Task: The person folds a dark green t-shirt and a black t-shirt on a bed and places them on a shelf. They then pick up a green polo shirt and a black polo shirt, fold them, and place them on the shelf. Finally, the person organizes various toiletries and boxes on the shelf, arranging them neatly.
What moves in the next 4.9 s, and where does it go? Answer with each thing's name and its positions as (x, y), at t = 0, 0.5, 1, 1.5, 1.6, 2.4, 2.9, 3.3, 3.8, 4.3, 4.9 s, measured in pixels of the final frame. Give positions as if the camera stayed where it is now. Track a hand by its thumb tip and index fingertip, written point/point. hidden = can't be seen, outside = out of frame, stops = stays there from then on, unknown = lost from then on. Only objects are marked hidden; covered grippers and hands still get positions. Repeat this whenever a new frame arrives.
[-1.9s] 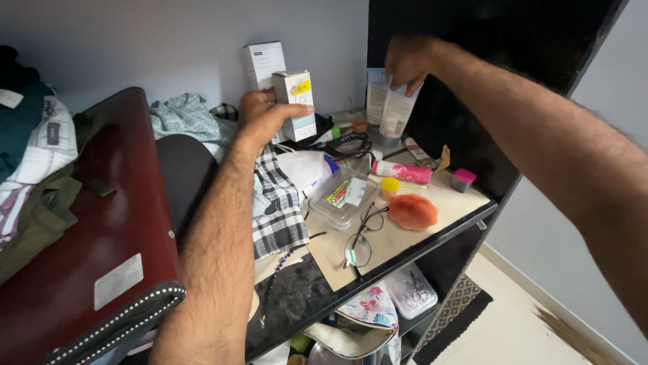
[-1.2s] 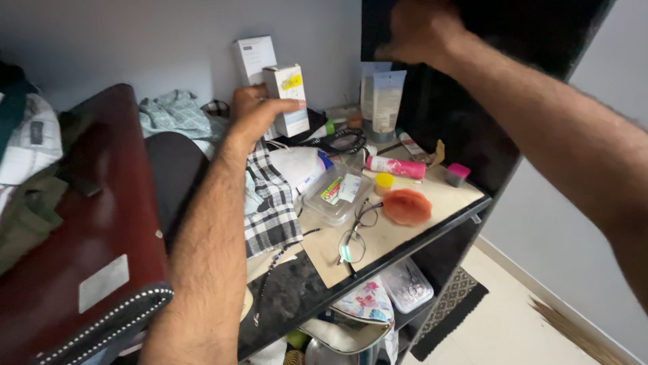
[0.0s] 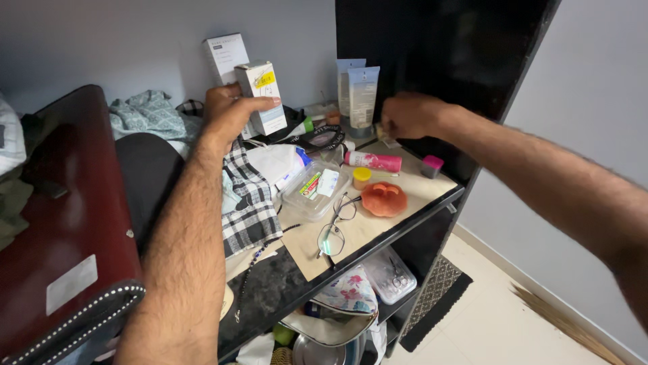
green and white carton: (229, 63) (227, 62) (224, 61) (222, 60) (222, 60) (210, 56) (207, 57) (203, 61) (207, 65) (205, 64) (208, 68)
small carton with yellow sticker: (262, 97) (259, 96) (257, 96) (256, 95) (257, 95) (248, 88) (247, 88) (242, 93) (246, 96) stops
yellow-brown wrapper scrap: (383, 133) (368, 141) stops
small dark jar with magenta lid: (431, 166) (431, 166) (395, 138) (397, 140) (397, 140) (402, 144) stops
pink talcum bottle: (374, 161) (374, 161) (374, 161) (363, 157) (374, 147) (417, 136) (418, 143) stops
Sensodyne toothpaste tube: hidden hidden hidden hidden hidden hidden hidden hidden (314, 135) (325, 107) (333, 93)
left hand: (272, 104)/(266, 91) (270, 104)/(263, 89) (268, 103)/(262, 90) (266, 102)/(261, 89) (268, 102)/(261, 88) (260, 94)/(253, 81) (258, 92)/(253, 82) (254, 96)/(248, 86) (256, 100)/(250, 89) stops
right hand: (393, 135)/(389, 134) (404, 148)/(400, 132) (397, 157)/(388, 140) (369, 168)/(362, 154) (377, 155)/(370, 143) (404, 158)/(416, 150) (410, 168)/(406, 155) (345, 157)/(319, 137) (322, 144)/(303, 128) (335, 104)/(323, 86) (368, 95)/(376, 72)

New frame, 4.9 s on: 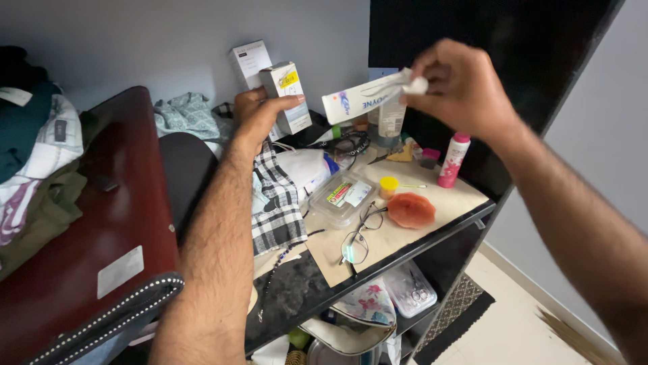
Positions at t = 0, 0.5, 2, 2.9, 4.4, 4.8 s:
green and white carton: (251, 68) (259, 66) hidden (578, 305) (503, 292) (351, 276)
small carton with yellow sticker: (287, 97) (291, 98) hidden (603, 364) (538, 347) (395, 325)
Sensodyne toothpaste tube: (369, 96) (415, 140) (320, 335) outside hidden hidden
right hand: (404, 100)/(414, 77) (453, 149)/(468, 137) (331, 331)/(312, 330) outside (532, 359)/(514, 343) (405, 304)/(395, 286)

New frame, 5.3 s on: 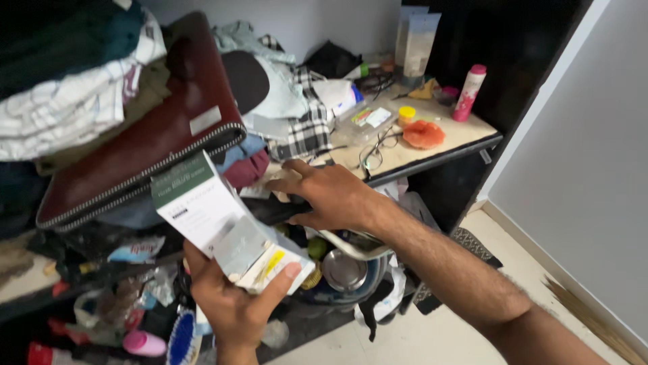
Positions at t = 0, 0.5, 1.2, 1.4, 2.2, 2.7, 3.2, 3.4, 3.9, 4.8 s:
green and white carton: (198, 208) (212, 223) (209, 216) (212, 210) (333, 186) (499, 200) (596, 247) (599, 265) (612, 276) (521, 237)
small carton with yellow sticker: (258, 259) (270, 279) (272, 271) (276, 269) (372, 252) (519, 269) (599, 311) (597, 329) (607, 343) (547, 294)
beige powder jar with black cap: (333, 112) (372, 67) (407, 112) (385, 99) stops
clear plastic container: (367, 122) (367, 122) (367, 122) (367, 122) (457, 127) outside outside outside outside hidden
left hand: (291, 269)/(263, 243) (295, 288)/(275, 256) (300, 276)/(277, 246) (301, 275)/(282, 248) (401, 277)/(382, 237) (541, 297)/(529, 260) (607, 338)/(614, 314) (599, 355)/(617, 327) outside/(620, 337) (572, 321)/(551, 281)
right hand: (297, 227)/(269, 188) (358, 88)/(369, 65) (365, 113)/(369, 82) (333, 159)/(336, 100) (447, 185)/(456, 102) (615, 286)/outside outside outside outside (629, 289)/(644, 275)

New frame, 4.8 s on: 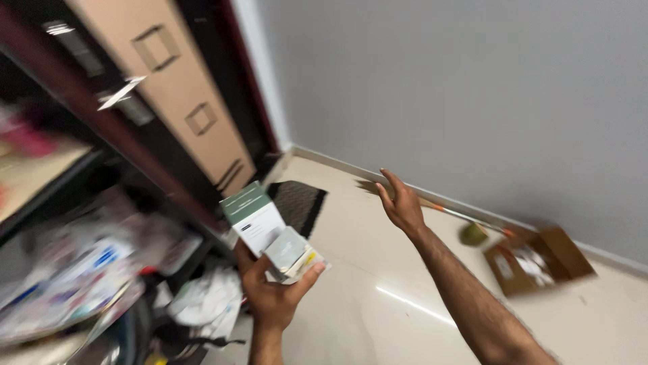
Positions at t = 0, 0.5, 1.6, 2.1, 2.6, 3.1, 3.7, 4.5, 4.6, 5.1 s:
green and white carton: (255, 219) (92, 289) outside outside outside outside outside outside outside outside
small carton with yellow sticker: (296, 257) (154, 322) outside outside outside outside outside outside outside outside
thin-framed eyeglasses: (38, 244) (38, 244) outside outside outside outside outside outside outside outside
left hand: (320, 267)/(294, 242) (183, 325)/(150, 303) outside outside outside outside outside outside outside outside
right hand: (379, 188)/(384, 171) (207, 214)/(203, 202) outside outside outside outside outside outside outside outside

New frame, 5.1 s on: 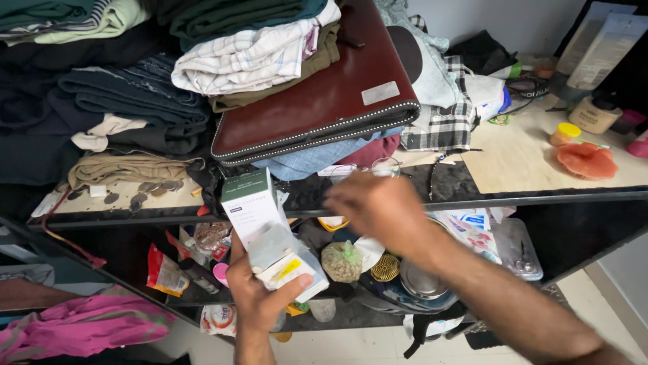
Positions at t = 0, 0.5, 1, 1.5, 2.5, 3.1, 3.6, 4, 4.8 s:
green and white carton: (253, 206) (241, 209) (337, 234) (501, 259) (406, 202) (462, 215) (465, 137) (451, 153) (446, 165)
small carton with yellow sticker: (287, 263) (253, 271) (339, 304) (494, 320) (409, 231) (451, 258) (470, 204) (461, 218) (457, 228)
small blue sachet: (281, 197) (333, 228) (379, 255) (508, 291) hidden hidden hidden hidden hidden
small jar with yellow lid: (565, 134) (565, 134) (565, 134) (565, 134) (565, 134) (565, 134) (541, 107) (542, 99) (528, 91)
floral zip pouch: (466, 241) (466, 241) (466, 241) (466, 241) (480, 206) (497, 205) (519, 202) stops
left hand: (301, 279)/(285, 239) (262, 292)/(247, 240) (351, 318)/(344, 256) (506, 352)/(508, 293) (418, 241)/(415, 223) (456, 277)/(461, 246) (490, 231)/(479, 180) (481, 240)/(469, 199) (479, 254)/(468, 208)
right hand: (336, 203)/(331, 191) (280, 211)/(275, 201) (390, 255)/(376, 245) (503, 298)/(493, 279) (433, 212)/(438, 204) (474, 230)/(466, 217) (532, 111)/(543, 90) (523, 116)/(523, 98) (513, 95)/(524, 83)

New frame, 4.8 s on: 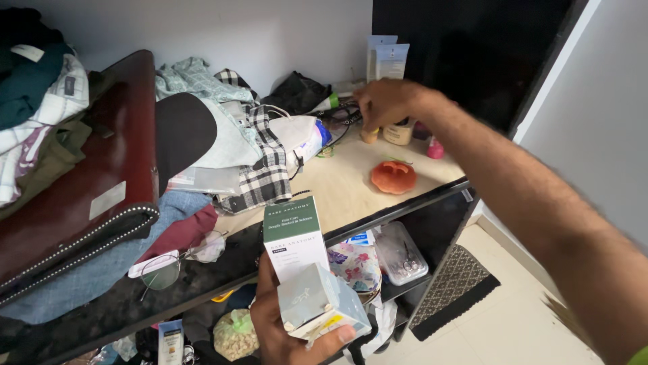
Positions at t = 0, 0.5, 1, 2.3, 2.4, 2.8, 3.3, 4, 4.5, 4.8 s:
green and white carton: (295, 239) (291, 235) (294, 232) (291, 204) (291, 201) (302, 202) (309, 150) (399, 131) (421, 124) (418, 120)
small carton with yellow sticker: (320, 305) (318, 303) (320, 304) (322, 277) (322, 271) (332, 275) (328, 219) (370, 129) (350, 144) (353, 145)
beige powder jar with black cap: (398, 132) (388, 126) (395, 127) (407, 122) (408, 122) (408, 122) (408, 122) hidden hidden hidden
left hand: (345, 331)/(328, 277) (343, 327)/(324, 276) (344, 328)/(327, 277) (350, 299)/(330, 257) (351, 296)/(332, 251) (362, 300)/(341, 253) (348, 240)/(326, 178) (389, 152)/(364, 123) (371, 154)/(322, 118) (381, 151)/(293, 112)
right hand: (368, 133)/(373, 121) (391, 125)/(391, 111) (391, 121)/(392, 108) (386, 142)/(384, 132) (399, 158)/(400, 148) (391, 152)/(398, 146) (354, 176)/(335, 155) (396, 152)/(413, 109) (397, 172)/(443, 119) (396, 172)/(444, 125)

